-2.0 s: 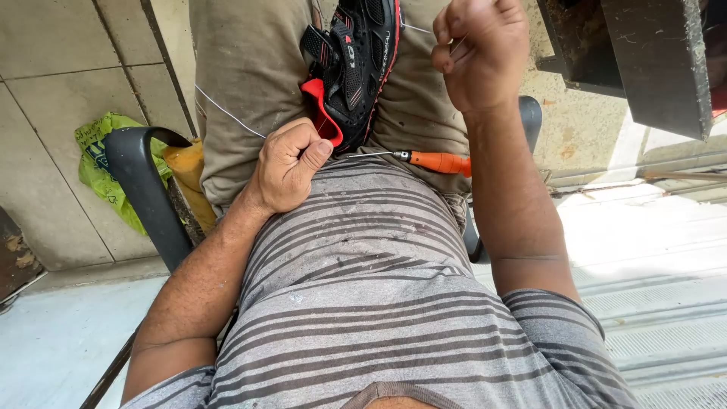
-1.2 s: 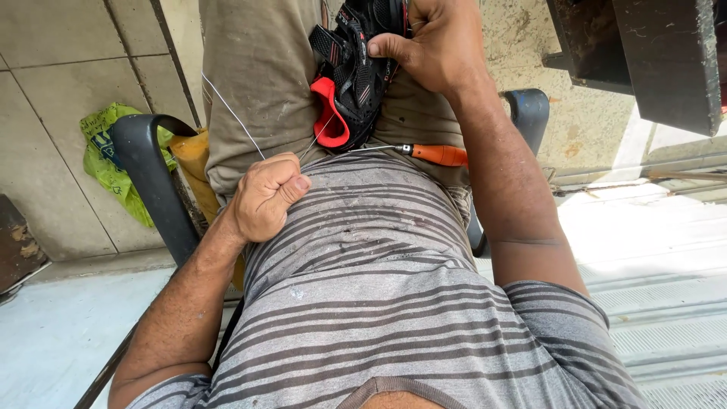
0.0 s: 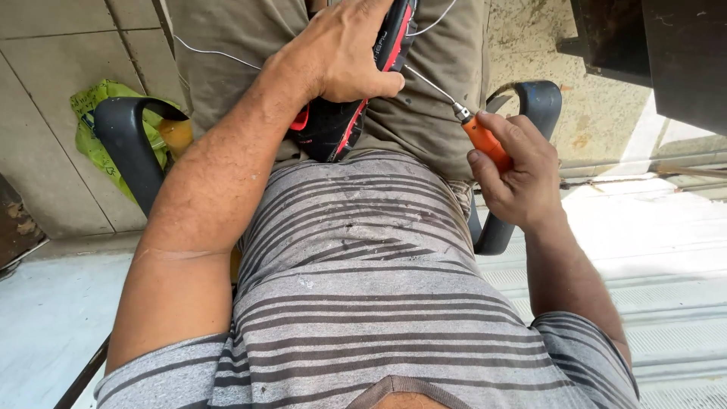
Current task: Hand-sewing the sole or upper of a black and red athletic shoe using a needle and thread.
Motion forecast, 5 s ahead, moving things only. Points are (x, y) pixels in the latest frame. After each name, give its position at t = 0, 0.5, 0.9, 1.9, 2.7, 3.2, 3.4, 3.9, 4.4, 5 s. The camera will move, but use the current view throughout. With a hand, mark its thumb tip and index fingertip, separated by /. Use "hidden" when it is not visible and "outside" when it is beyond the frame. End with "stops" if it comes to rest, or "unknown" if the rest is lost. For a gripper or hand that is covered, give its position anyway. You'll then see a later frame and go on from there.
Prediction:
black and red athletic shoe: (381, 57) (382, 52) (380, 53) (364, 42) (365, 49) (360, 49) (361, 47) (377, 48) (375, 47) (383, 32)
orange-handled stitching awl: (473, 125) (468, 118) (466, 115) (467, 79) (467, 85) (458, 77) (461, 84) (479, 99) (479, 106) (482, 105)
white sewing thread: (222, 53) (222, 53) (222, 53) (222, 53) (222, 53) (222, 53) (222, 53) (222, 53) (195, 54) (207, 32)
left hand: (396, 84)/(399, 15) (396, 82)/(398, 16) (396, 82)/(394, 19) (392, 46)/outside (390, 53)/(387, 3) (386, 52)/outside (391, 52)/(388, 1) (315, 45)/(320, 36) (307, 59)/(268, 37) (301, 13)/(366, 14)
right hand: (477, 150)/(480, 116) (468, 141)/(477, 108) (464, 140)/(475, 104) (478, 114)/(467, 80) (469, 117)/(462, 80) (464, 109)/(455, 75) (462, 111)/(456, 73) (481, 130)/(478, 89) (483, 137)/(480, 100) (482, 136)/(480, 96)

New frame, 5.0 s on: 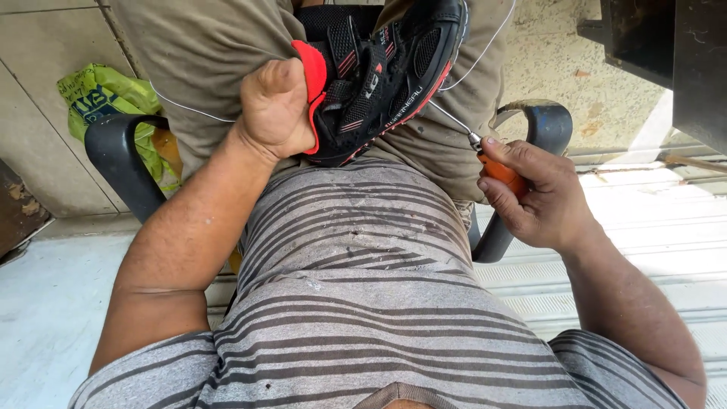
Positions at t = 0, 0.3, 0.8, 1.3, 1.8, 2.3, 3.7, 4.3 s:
black and red athletic shoe: (384, 85) (385, 78) (366, 70) (366, 93) (363, 106) (341, 117) (339, 118) (326, 136)
orange-handled stitching awl: (485, 157) (485, 155) (475, 145) (466, 139) hidden hidden (472, 157) (473, 157)
white sewing thread: (195, 110) (195, 108) (180, 101) (193, 112) (202, 120) (165, 128) (185, 146) (189, 152)
left hand: (295, 66)/(366, 57) (308, 91)/(384, 81) (348, 99)/(372, 106) (288, 62)/(364, 52) (293, 79)/(369, 42) (283, 127)/(269, 114) (104, 153)/(106, 158) (349, 200)/(302, 147)
right hand: (483, 181)/(484, 143) (486, 180)/(487, 139) (474, 164)/(469, 136) (458, 152)/(458, 122) (426, 75)/(441, 97) (423, 71)/(432, 83) (416, 76)/(430, 89) (416, 76)/(429, 90)

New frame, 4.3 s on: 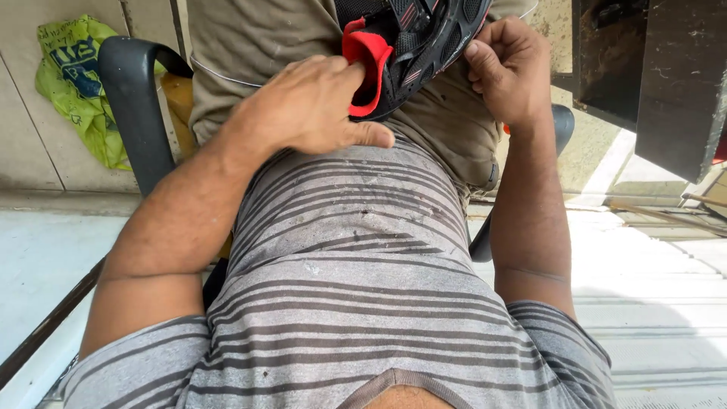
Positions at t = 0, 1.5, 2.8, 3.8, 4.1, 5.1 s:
black and red athletic shoe: (415, 45) (416, 28) (433, 43) (441, 39) (422, 44) (433, 40)
orange-handled stitching awl: (507, 128) (529, 79) (450, 148) (450, 148) (450, 148) (463, 140)
white sewing thread: (227, 78) (245, 78) (480, 47) (279, 51) (321, 102) (493, 58)
left hand: (397, 143)/(348, 94) (404, 61)/(411, 33) (400, 68)/(411, 39) (131, 74)/(187, 116) (226, 125)/(234, 159) (442, 67)/(395, 63)
right hand: (468, 40)/(478, 56) (438, 47)/(496, 65) (526, 55)/(557, 109) (725, 117)/outside (430, 35)/(474, 7) (459, 153)/(475, 136)

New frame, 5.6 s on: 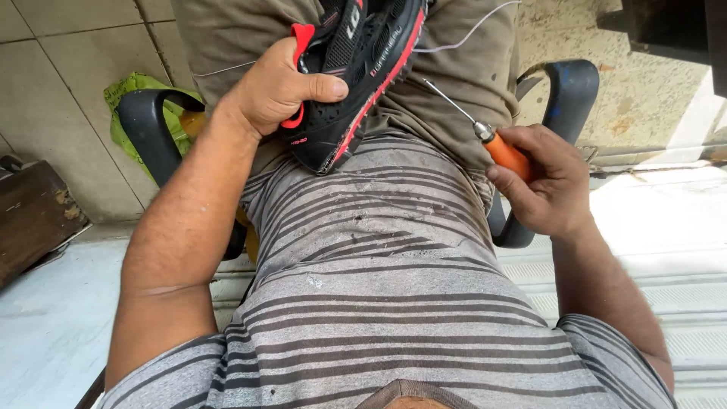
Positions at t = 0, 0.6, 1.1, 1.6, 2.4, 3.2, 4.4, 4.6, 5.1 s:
black and red athletic shoe: (358, 70) (356, 78) (359, 76) (354, 61) (352, 85) (366, 55) stops
orange-handled stitching awl: (493, 142) (469, 124) (475, 117) (473, 107) (474, 132) (461, 128) (456, 123) stops
left hand: (347, 93)/(356, 67) (341, 99)/(350, 63) (347, 101)/(359, 66) (346, 98)/(360, 67) (395, 74)/outside (392, 66)/(393, 7) (391, 57)/(386, 15) (391, 58)/(388, 9) (390, 53)/(381, 14)
right hand: (490, 169)/(502, 136) (472, 148)/(477, 116) (478, 137)/(480, 104) (476, 125)/(477, 96) (475, 151)/(481, 115) (465, 141)/(469, 112) (456, 135)/(462, 107) (455, 136)/(459, 107) (452, 133)/(455, 105)

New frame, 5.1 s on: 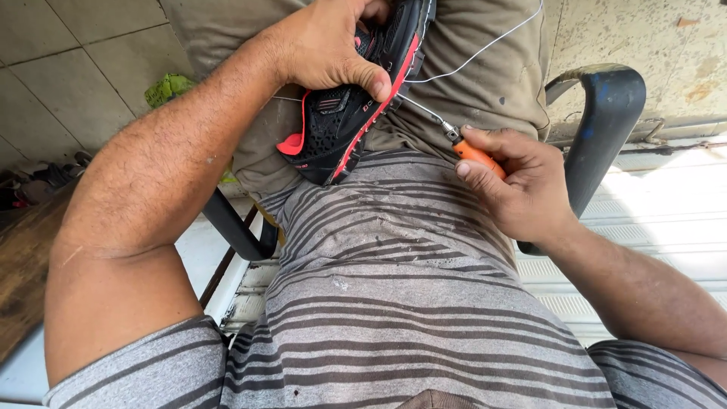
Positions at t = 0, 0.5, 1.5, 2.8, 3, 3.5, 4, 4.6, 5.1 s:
black and red athletic shoe: (359, 100) (360, 97) (366, 100) (375, 101) (371, 93) (374, 94) (378, 94) (354, 97) (377, 70)
orange-handled stitching awl: (463, 148) (466, 144) (475, 155) (480, 157) (478, 155) (474, 152) (476, 152) (460, 145) hidden
white sewing thread: (482, 49) (482, 49) (482, 49) (234, 109) (229, 106) (235, 106) (244, 108) (228, 111) (254, 101)
left hand: (390, 96)/(384, 40) (391, 96)/(381, 36) (310, 122)/(344, 71) (343, 108)/(359, 101) (345, 101)/(357, 95) (341, 100)/(358, 94) (350, 110)/(369, 104) (350, 98)/(367, 93) (386, 112)/(396, 81)
right hand: (461, 165)/(466, 134) (463, 160)/(465, 135) (481, 173)/(479, 143) (482, 171)/(480, 142) (480, 162)/(478, 130) (471, 165)/(470, 134) (476, 169)/(474, 136) (455, 158)/(456, 123) (439, 60)/(445, 61)

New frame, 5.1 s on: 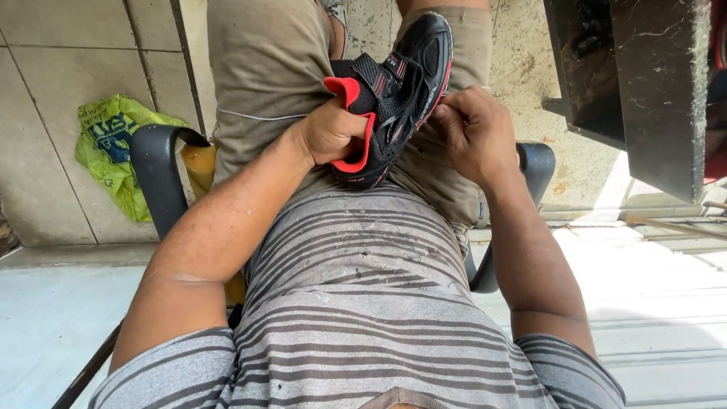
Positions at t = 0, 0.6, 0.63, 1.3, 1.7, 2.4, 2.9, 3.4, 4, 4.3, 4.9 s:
black and red athletic shoe: (392, 105) (388, 114) (388, 114) (389, 110) (388, 110) (397, 116) (389, 122) (388, 121) (381, 112) (379, 121) (386, 127)
orange-handled stitching awl: hidden hidden hidden hidden hidden hidden (515, 166) (476, 167) (427, 169) (401, 190) (444, 208)
white sewing thread: (261, 117) (260, 118) (260, 119) (302, 123) (303, 188) (247, 158) (251, 161) (253, 163) (467, 101) (467, 101) (446, 108)
left hand: (393, 138)/(405, 115) (387, 146)/(402, 127) (388, 145)/(402, 127) (267, 125)/(272, 129) (225, 190)/(242, 191) (405, 150)/(422, 120) (384, 148)/(396, 117) (390, 137)/(398, 119) (371, 126)/(383, 107) (374, 141)/(385, 116) (387, 146)/(398, 121)
right hand: (437, 107)/(440, 109) (432, 108)/(432, 115) (432, 109)/(432, 116) (428, 109)/(437, 123) (430, 107)/(435, 121) (434, 109)/(438, 123) (432, 116)/(436, 115) (413, 127)/(444, 128) (417, 189)/(430, 167) (408, 188)/(414, 168) (445, 123)/(457, 118)

